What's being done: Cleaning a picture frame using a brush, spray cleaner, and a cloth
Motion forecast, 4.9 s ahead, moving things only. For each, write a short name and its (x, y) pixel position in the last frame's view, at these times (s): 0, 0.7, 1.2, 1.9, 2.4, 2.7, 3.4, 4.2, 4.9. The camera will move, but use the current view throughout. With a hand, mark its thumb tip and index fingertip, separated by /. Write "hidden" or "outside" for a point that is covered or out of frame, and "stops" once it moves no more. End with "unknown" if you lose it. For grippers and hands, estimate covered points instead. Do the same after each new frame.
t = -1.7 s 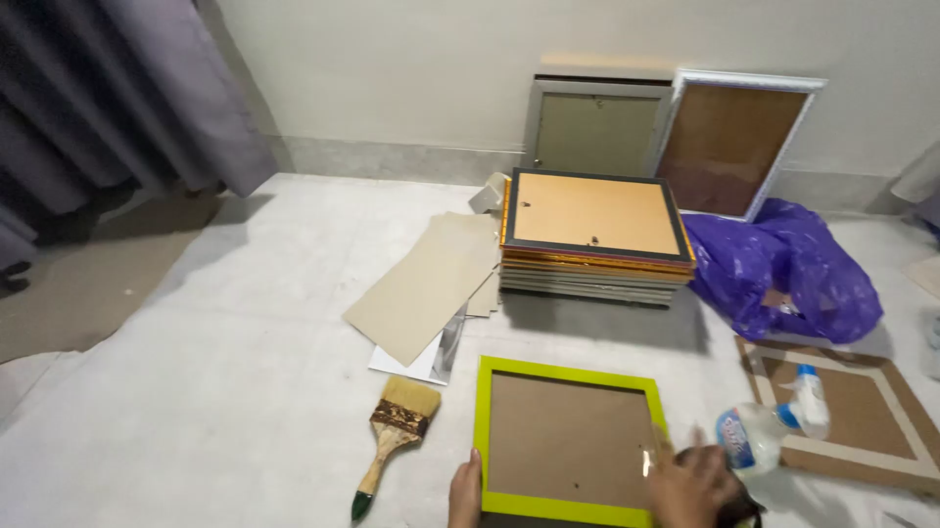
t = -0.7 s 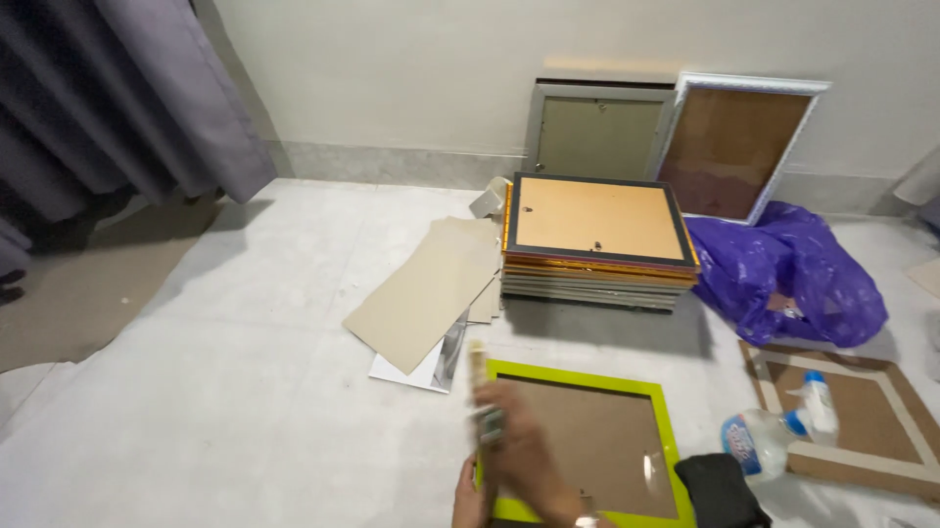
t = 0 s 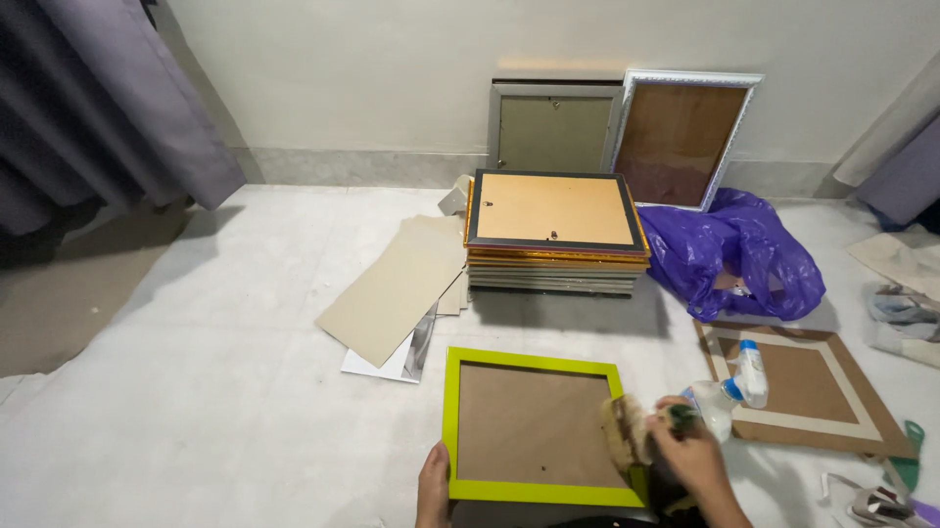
wide wooden paintbrush: (646, 427) (496, 428) (509, 426) (650, 392) (505, 390) (644, 420) (584, 442) (630, 408) (505, 367)
left hand: (438, 446)/(458, 448) (436, 443)/(461, 449) (437, 442)/(459, 451) (455, 441)/(466, 454) (447, 446)/(465, 453) (444, 443)/(466, 456) (441, 438)/(462, 452) (451, 441)/(472, 448) (457, 443)/(471, 447)
right hand: (656, 423)/(659, 414) (492, 422)/(486, 411) (505, 411)/(503, 406) (638, 372)/(638, 372) (509, 379)/(502, 373) (636, 402)/(634, 403) (582, 431)/(577, 423) (611, 388)/(615, 395) (499, 356)/(495, 351)

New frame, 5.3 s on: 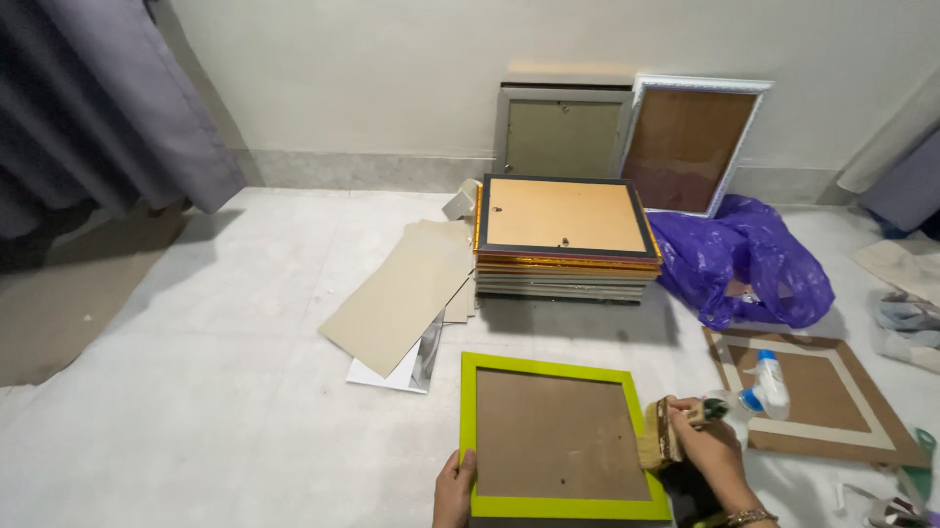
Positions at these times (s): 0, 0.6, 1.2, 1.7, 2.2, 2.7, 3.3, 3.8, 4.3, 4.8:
wide wooden paintbrush: (674, 425) (521, 405) (514, 413) (631, 398) (529, 413) (604, 408) (667, 463) (426, 444) (384, 445) (387, 456)
left hand: (471, 448)/(485, 460) (458, 449)/(481, 457) (460, 448)/(481, 456) (460, 445)/(482, 457) (463, 449)/(483, 458) (457, 446)/(481, 460) (461, 446)/(481, 461) (455, 490)/(463, 481) (455, 497)/(459, 479) (458, 463)/(461, 470)
right hand: (669, 414)/(663, 412) (521, 397)/(513, 391) (516, 399)/(512, 397) (631, 380)/(626, 382) (536, 407)/(526, 398) (604, 407)/(599, 403) (665, 451)/(665, 452) (426, 453)/(420, 449) (408, 472)/(394, 458) (711, 414)/(742, 417)

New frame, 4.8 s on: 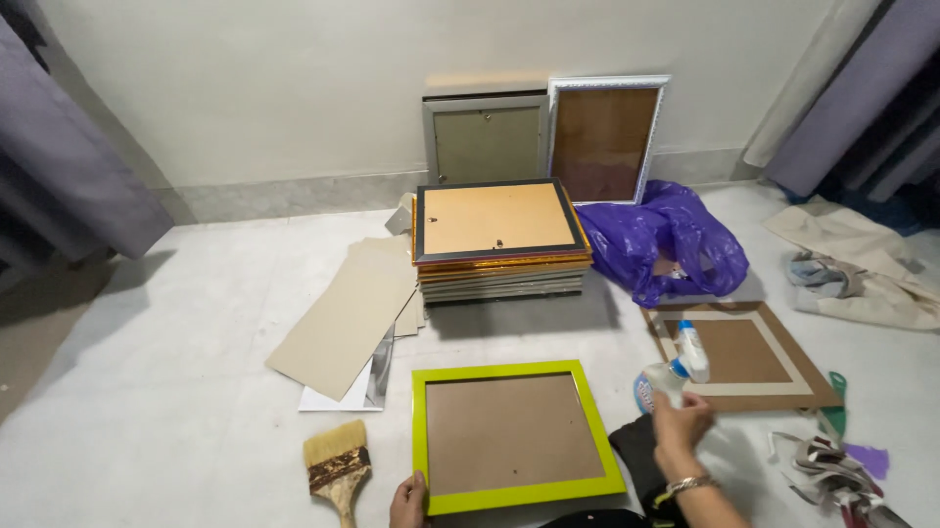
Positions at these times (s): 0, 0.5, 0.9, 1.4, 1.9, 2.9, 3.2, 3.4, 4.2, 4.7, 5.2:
spray cleaner bottle: (665, 381) (683, 410) (596, 458) (661, 413) (664, 373) stops
dark grey cloth: (640, 459) (640, 459) (640, 459) (640, 459) (640, 459) (464, 461) (569, 443) (540, 451) (484, 399) (489, 416) (584, 431)
left hand: (419, 475)/(424, 481) (426, 484)/(426, 483) (427, 486)/(427, 485) (419, 481)/(429, 492) (421, 486)/(430, 495) (436, 482)/(439, 480) (427, 478)/(443, 487) stops
right hand: (650, 396)/(677, 394) (667, 366)/(665, 355) (573, 439)/(580, 438) (630, 355)/(634, 347) (675, 377)/(696, 365) (463, 497)/(457, 462) (567, 468)/(556, 437) (542, 484)/(529, 451) (487, 414)/(478, 393) (479, 439)/(483, 415) (568, 452)/(570, 422)

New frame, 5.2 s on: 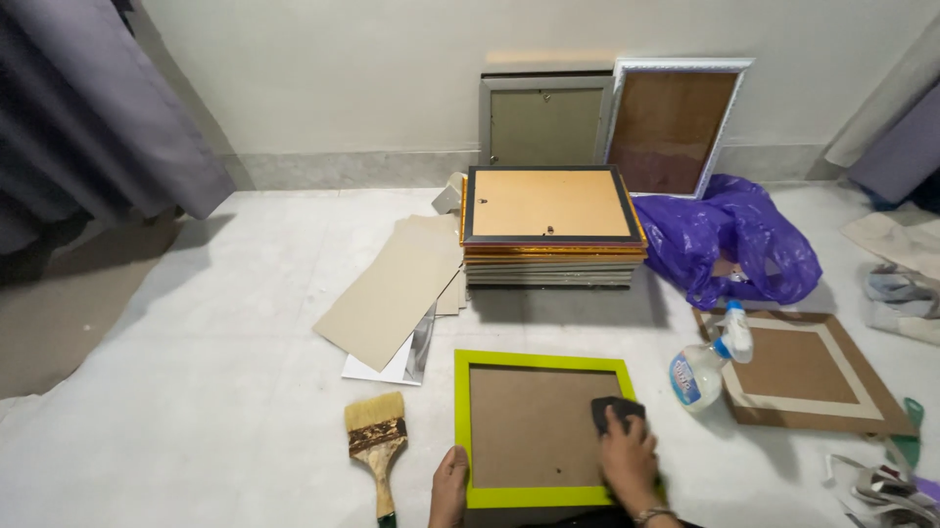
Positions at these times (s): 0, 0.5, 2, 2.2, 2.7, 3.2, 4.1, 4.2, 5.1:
dark grey cloth: (618, 419) (586, 437) (632, 388) (613, 387) (496, 380) (572, 404) (502, 432) (496, 439) (497, 402)
right hand: (601, 438)/(604, 409) (602, 476)/(578, 443) (625, 404)/(621, 386) (602, 385)/(614, 377) (489, 407)/(485, 376) (555, 424)/(562, 395) (496, 464)/(502, 431) (488, 473)/(483, 439) (490, 425)/(484, 399)

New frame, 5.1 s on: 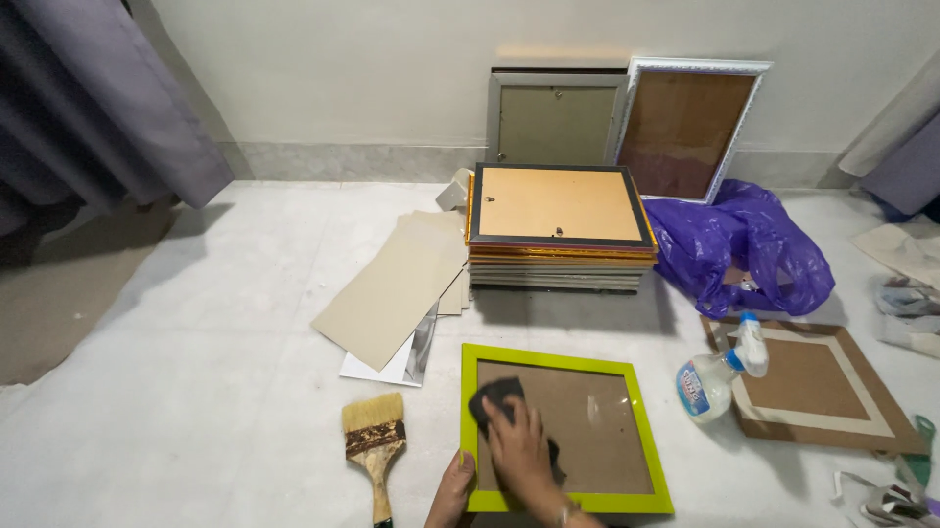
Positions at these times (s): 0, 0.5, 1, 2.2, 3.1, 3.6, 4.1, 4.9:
dark grey cloth: (499, 405) (502, 465) (545, 397) (620, 423) (629, 416) (540, 423) (503, 450) (509, 458)
right hand: (491, 428)/(485, 401) (510, 499)/(489, 474) (553, 430)/(529, 401) (617, 449)/(615, 416) (616, 433)/(619, 408) (541, 453)/(533, 421) (509, 487)/(496, 455) (516, 526)/(502, 463)

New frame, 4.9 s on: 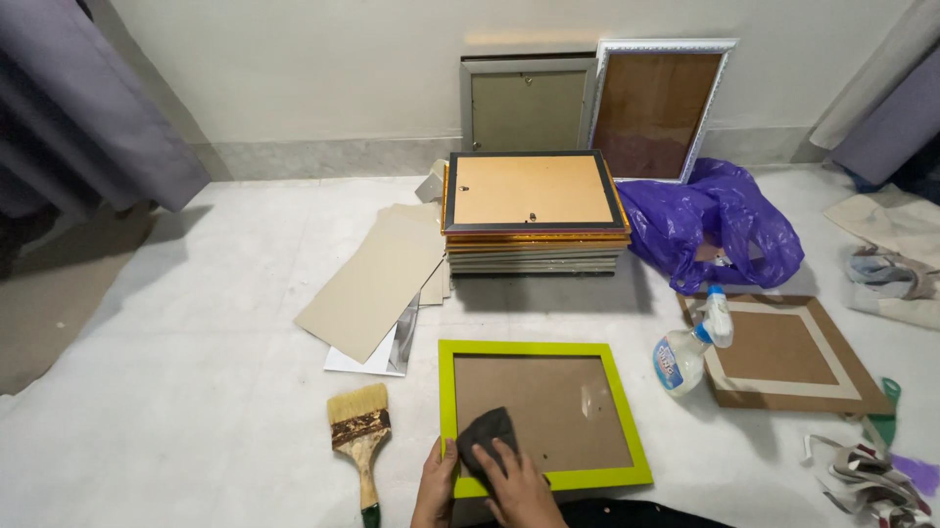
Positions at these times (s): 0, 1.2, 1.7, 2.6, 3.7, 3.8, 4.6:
lime green picture frame: (536, 415) (531, 409) (536, 410) (540, 419) (515, 400) (518, 398) (504, 385)
dark grey cloth: (488, 440) (586, 387) (469, 382) (488, 431) (816, 473) (825, 484) (704, 385)
left hand: (450, 439)/(465, 438) (448, 433)/(463, 436) (460, 440)/(468, 439) (457, 449)/(466, 438) (436, 467)/(450, 450) (437, 466)/(451, 451) (440, 438)/(456, 423)
right hand: (496, 504)/(481, 445) (570, 405)/(584, 378) (463, 407)/(462, 374) (494, 465)/(484, 426) (844, 486)/(835, 411) (860, 493)/(854, 421) (709, 379)/(688, 319)

